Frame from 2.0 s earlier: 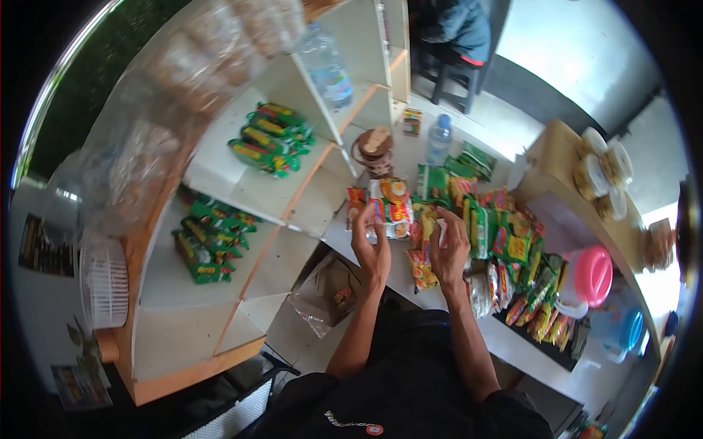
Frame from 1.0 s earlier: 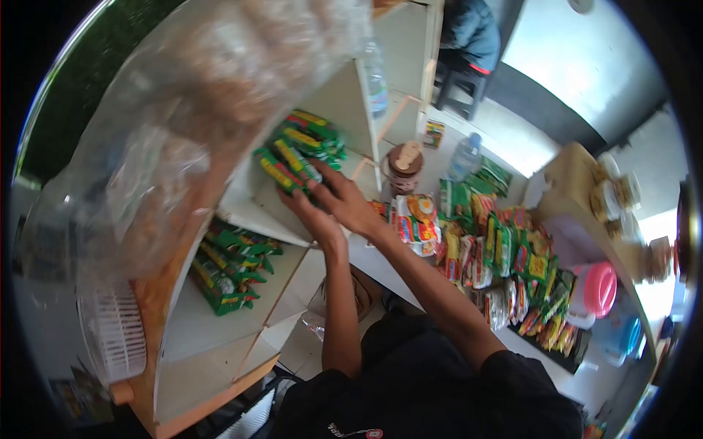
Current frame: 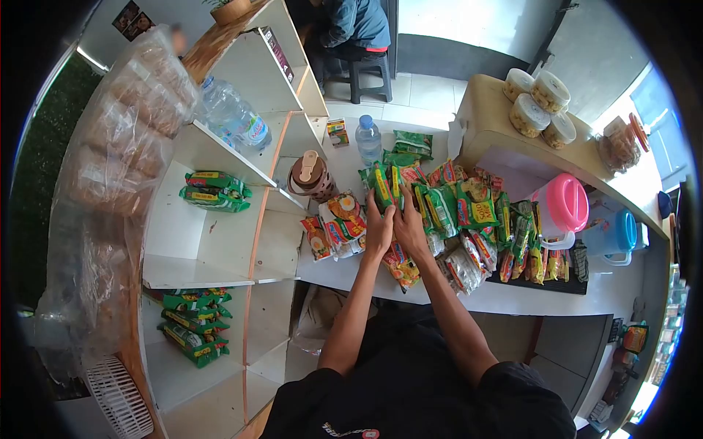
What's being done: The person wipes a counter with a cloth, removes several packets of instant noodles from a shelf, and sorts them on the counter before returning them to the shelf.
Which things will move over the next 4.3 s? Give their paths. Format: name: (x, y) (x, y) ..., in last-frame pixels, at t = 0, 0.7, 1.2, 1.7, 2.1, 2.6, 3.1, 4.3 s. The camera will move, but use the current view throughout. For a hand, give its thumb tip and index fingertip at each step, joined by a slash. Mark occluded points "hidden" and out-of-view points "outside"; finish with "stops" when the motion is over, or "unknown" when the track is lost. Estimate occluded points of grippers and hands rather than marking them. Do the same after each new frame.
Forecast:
bunch of green noodle packets: (216, 191) (216, 191) (216, 191) (214, 204) (213, 204) (329, 202) (498, 234) (541, 215)
left hand: (392, 204)/(374, 188) (398, 213)/(382, 197) (236, 239)/(228, 226) (211, 220)/(202, 214) (223, 226)/(215, 214) (342, 242)/(319, 215) (493, 266)/(482, 234) (553, 237)/(539, 203)
right hand: (396, 205)/(403, 185) (409, 217)/(412, 201) (270, 218)/(263, 189) (221, 203)/(223, 186) (226, 214)/(227, 187) (348, 228)/(353, 191) (497, 267)/(521, 243) (554, 243)/(561, 232)

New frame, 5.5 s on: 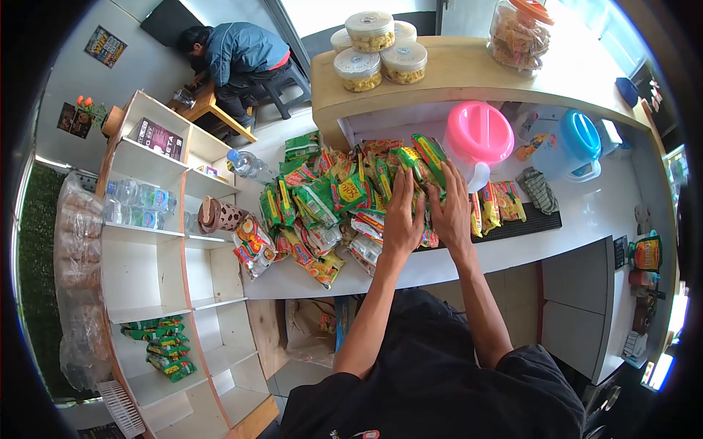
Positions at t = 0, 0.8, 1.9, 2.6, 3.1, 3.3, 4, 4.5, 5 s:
bunch of green noodle packets: (155, 328) (155, 328) (146, 330) (150, 336) (163, 353) (195, 342) (277, 281) (275, 285) (271, 289)
left hand: (422, 194)/(408, 168) (364, 233)/(356, 211) (145, 353)/(141, 347) (145, 354)/(142, 343) (173, 385)/(166, 364) (192, 379)/(187, 354) (277, 288)/(275, 289) (283, 290)/(262, 295) (199, 365)/(189, 367)
right hand: (433, 187)/(445, 163) (405, 202)/(401, 185) (156, 351)/(140, 322) (152, 350)/(134, 326) (192, 364)/(155, 344) (227, 350)/(191, 337) (292, 292)/(271, 283) (295, 287)/(273, 280) (230, 336)/(214, 330)

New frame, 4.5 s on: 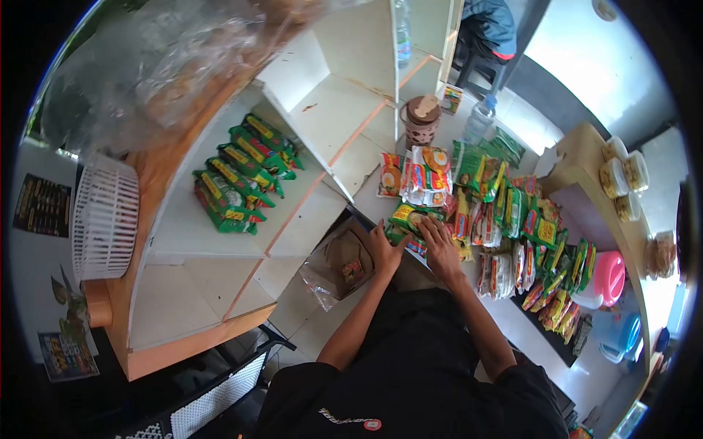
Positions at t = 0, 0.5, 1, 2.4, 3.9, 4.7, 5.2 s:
bunch of green noodle packets: (225, 203) (225, 203) (225, 203) (228, 213) (320, 251) (466, 209) (461, 214)
left hand: (409, 234)/(380, 218) (294, 245)/(266, 233) (260, 234)/(231, 231) (273, 273)/(259, 250) (332, 288)/(319, 268) (456, 233)/(455, 213) (447, 237)/(444, 212)
right hand: (432, 246)/(422, 223) (361, 243)/(348, 221) (249, 217)/(252, 207) (253, 242)/(225, 234) (362, 270)/(346, 238) (460, 241)/(470, 227) (461, 243)/(477, 227)

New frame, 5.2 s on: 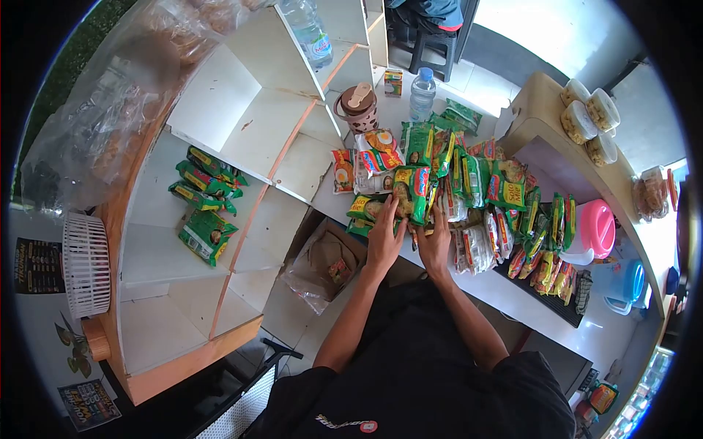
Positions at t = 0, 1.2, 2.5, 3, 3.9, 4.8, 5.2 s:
bunch of green noodle packets: (204, 218) (196, 221) (222, 234) (401, 234) (476, 174) (461, 176) (458, 178)
left hand: (405, 220)/(396, 196) (220, 249)/(201, 255) (237, 260)/(220, 251) (414, 270)/(381, 243) (481, 191)/(473, 161) (465, 205)/(453, 168) (459, 208)/(442, 168)
right hand: (422, 224)/(436, 204) (219, 218)/(211, 200) (247, 259)/(238, 217) (416, 272)/(425, 233) (479, 188)/(475, 175) (468, 206)/(482, 199) (472, 209)/(484, 202)

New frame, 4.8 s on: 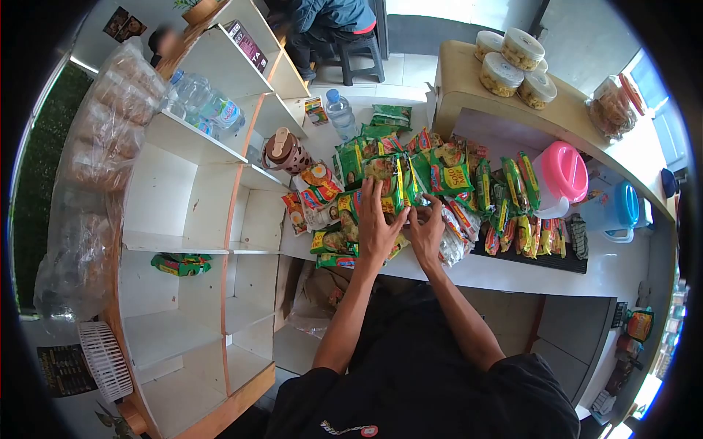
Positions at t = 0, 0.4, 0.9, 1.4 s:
left hand: (407, 209)/(379, 180) (402, 215)/(369, 185) (301, 264)/(280, 253) (183, 292)/(181, 284)
right hand: (413, 208)/(425, 195) (418, 209)/(429, 198) (378, 235)/(380, 225) (192, 285)/(192, 251)

